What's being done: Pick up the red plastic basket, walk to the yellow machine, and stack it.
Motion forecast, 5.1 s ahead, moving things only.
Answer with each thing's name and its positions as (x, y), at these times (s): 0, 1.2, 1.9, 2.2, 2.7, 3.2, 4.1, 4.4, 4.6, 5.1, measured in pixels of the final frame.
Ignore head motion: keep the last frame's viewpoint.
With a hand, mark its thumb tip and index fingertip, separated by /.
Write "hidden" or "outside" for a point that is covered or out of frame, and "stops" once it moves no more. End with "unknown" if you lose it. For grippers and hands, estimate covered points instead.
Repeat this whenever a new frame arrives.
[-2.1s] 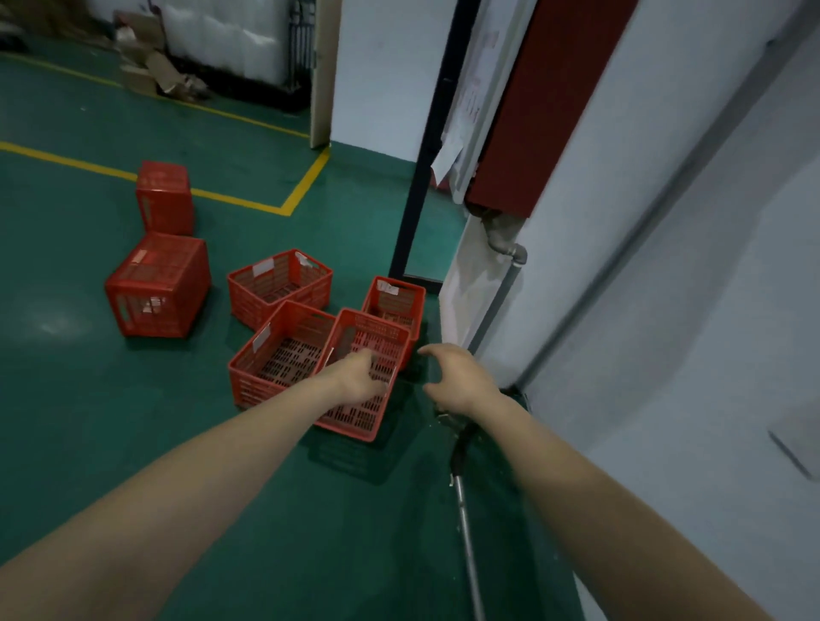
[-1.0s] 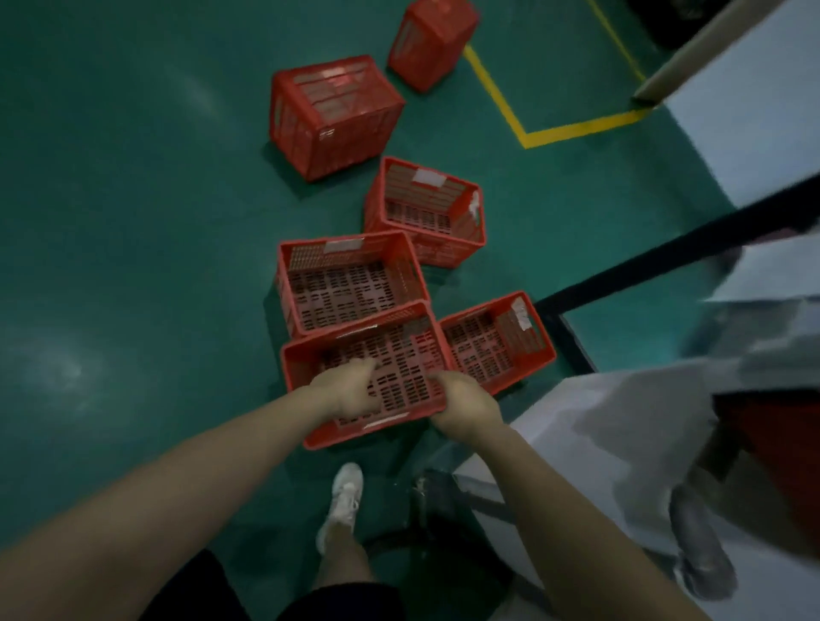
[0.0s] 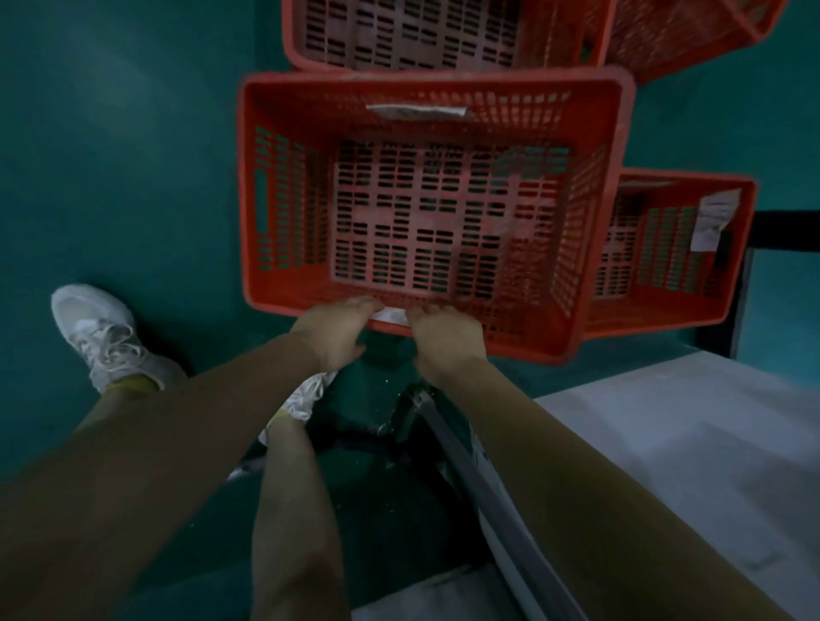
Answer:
red plastic basket labeled 155: (429, 215) (96, 308) hidden hidden hidden hidden hidden hidden hidden hidden
left hand: (361, 343)/(379, 298) (51, 388)/(68, 374) unknown
right hand: (424, 345)/(414, 314) (146, 376)/(152, 386) unknown

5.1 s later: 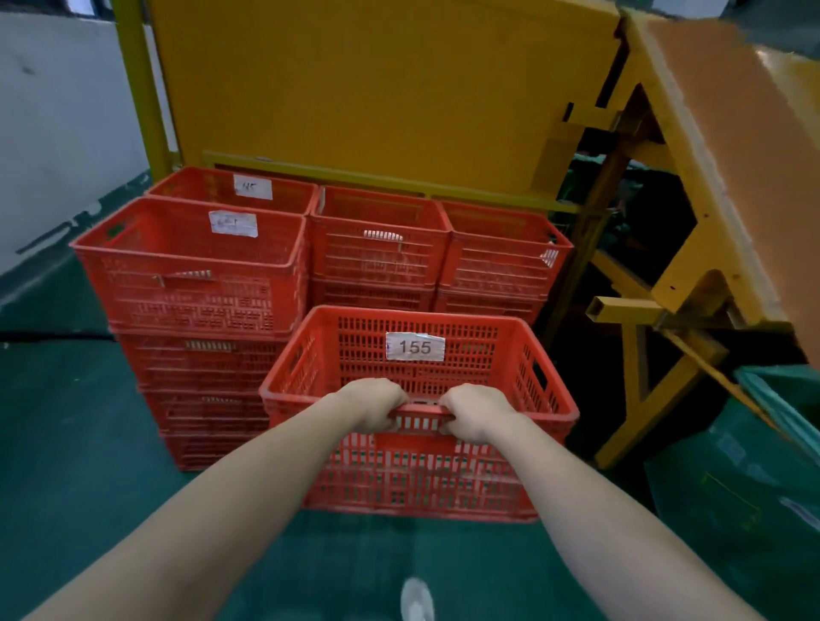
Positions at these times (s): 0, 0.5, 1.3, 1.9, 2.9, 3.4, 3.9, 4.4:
red plastic basket labeled 155: (418, 410) (399, 369) (366, 422) (359, 416) (371, 426) (371, 426) (371, 426) hidden
left hand: (394, 422)/(399, 416) (392, 387)/(391, 383) (357, 442)/(360, 442) (349, 443)/(350, 445) (374, 403)/(374, 395) (455, 341)/(456, 327) (681, 417)/(695, 397) outside
right hand: (440, 424)/(442, 418) (417, 381)/(416, 381) (378, 438)/(377, 438) (371, 438)/(372, 438) (400, 403)/(395, 393) (475, 340)/(478, 326) (710, 447)/(737, 431) unknown

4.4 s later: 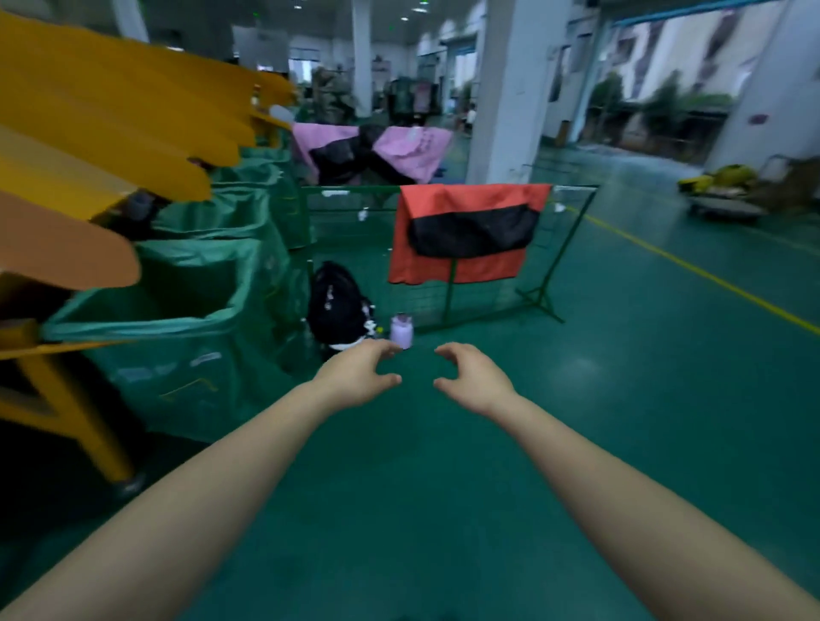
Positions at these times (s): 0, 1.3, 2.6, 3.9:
left hand: (399, 380)/(398, 348) outside outside outside
right hand: (436, 382)/(436, 351) outside outside outside

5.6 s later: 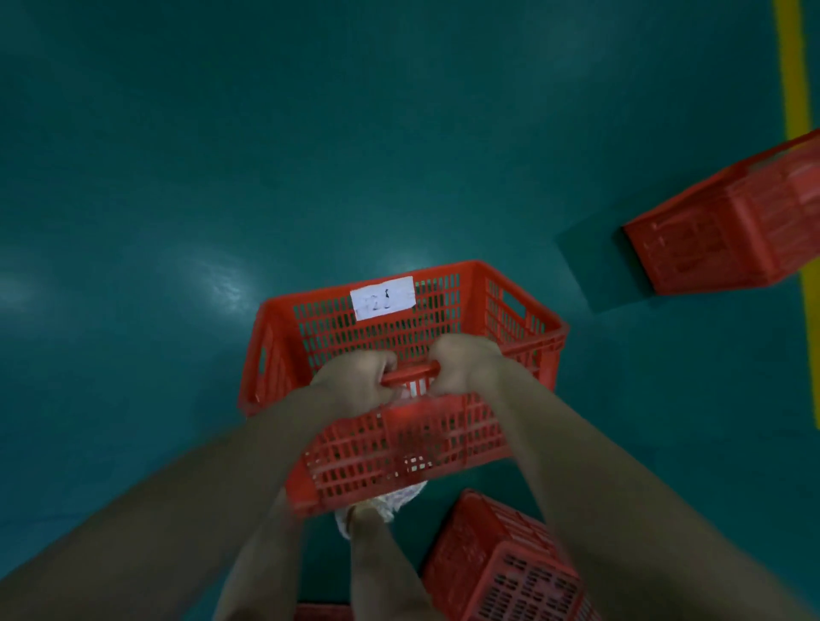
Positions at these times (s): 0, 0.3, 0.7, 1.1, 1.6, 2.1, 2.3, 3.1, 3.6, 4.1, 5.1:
red plastic basket with handwritten label: (404, 382) (316, 341) outside hidden hidden hidden hidden hidden hidden hidden hidden
left hand: (405, 396)/(384, 385) (253, 344)/(199, 324) unknown
right hand: (432, 384)/(435, 371) (315, 357)/(331, 327) outside unknown

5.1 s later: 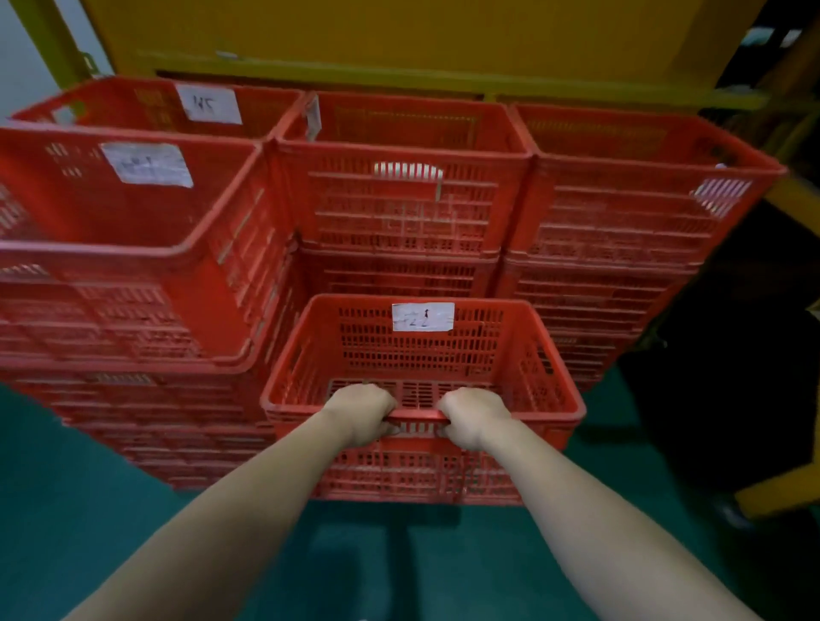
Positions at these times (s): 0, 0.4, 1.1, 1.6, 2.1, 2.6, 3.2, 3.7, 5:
red plastic basket with handwritten label: (422, 394) (393, 435) (389, 436) (390, 437) (388, 441) (396, 409) (396, 409) (396, 409) hidden
left hand: (395, 428)/(383, 418) (378, 443)/(373, 434) (376, 441)/(368, 430) (374, 440)/(366, 431) (387, 440)/(363, 439) (385, 429)/(384, 395) (511, 396)/(495, 332) outside unknown
right hand: (438, 426)/(443, 419) (407, 444)/(410, 439) (403, 443)/(408, 437) (401, 442)/(406, 437) (398, 443)/(400, 440) (428, 425)/(420, 393) (594, 386)/(582, 320) outside unknown

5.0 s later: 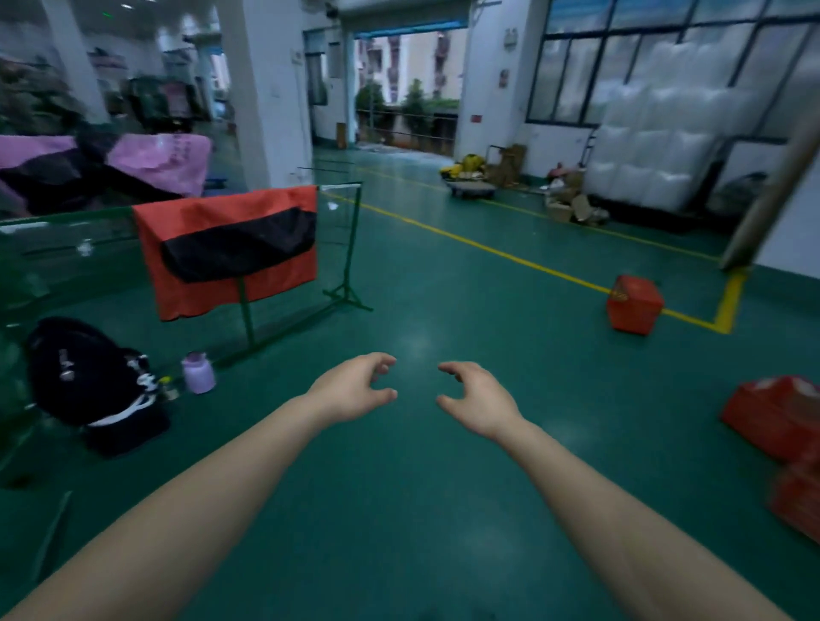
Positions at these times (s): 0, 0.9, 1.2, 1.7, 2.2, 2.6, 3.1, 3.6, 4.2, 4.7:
left hand: (396, 393)/(394, 361) (557, 271)/(562, 261) (602, 248)/(605, 240) (632, 231)/(634, 225) (641, 217)/(642, 215) (661, 212)/(659, 210) (676, 211)/(671, 210) (668, 203)/(662, 202) (641, 216)/(630, 217) (633, 252)/(623, 254)
right hand: (440, 396)/(439, 364) (588, 271)/(598, 259) (626, 248)/(634, 238) (651, 228)/(658, 219) (659, 214)/(666, 208) (675, 209)/(680, 204) (686, 208)/(687, 203) (677, 202)/(675, 198) (646, 214)/(637, 213) (632, 248)/(622, 250)

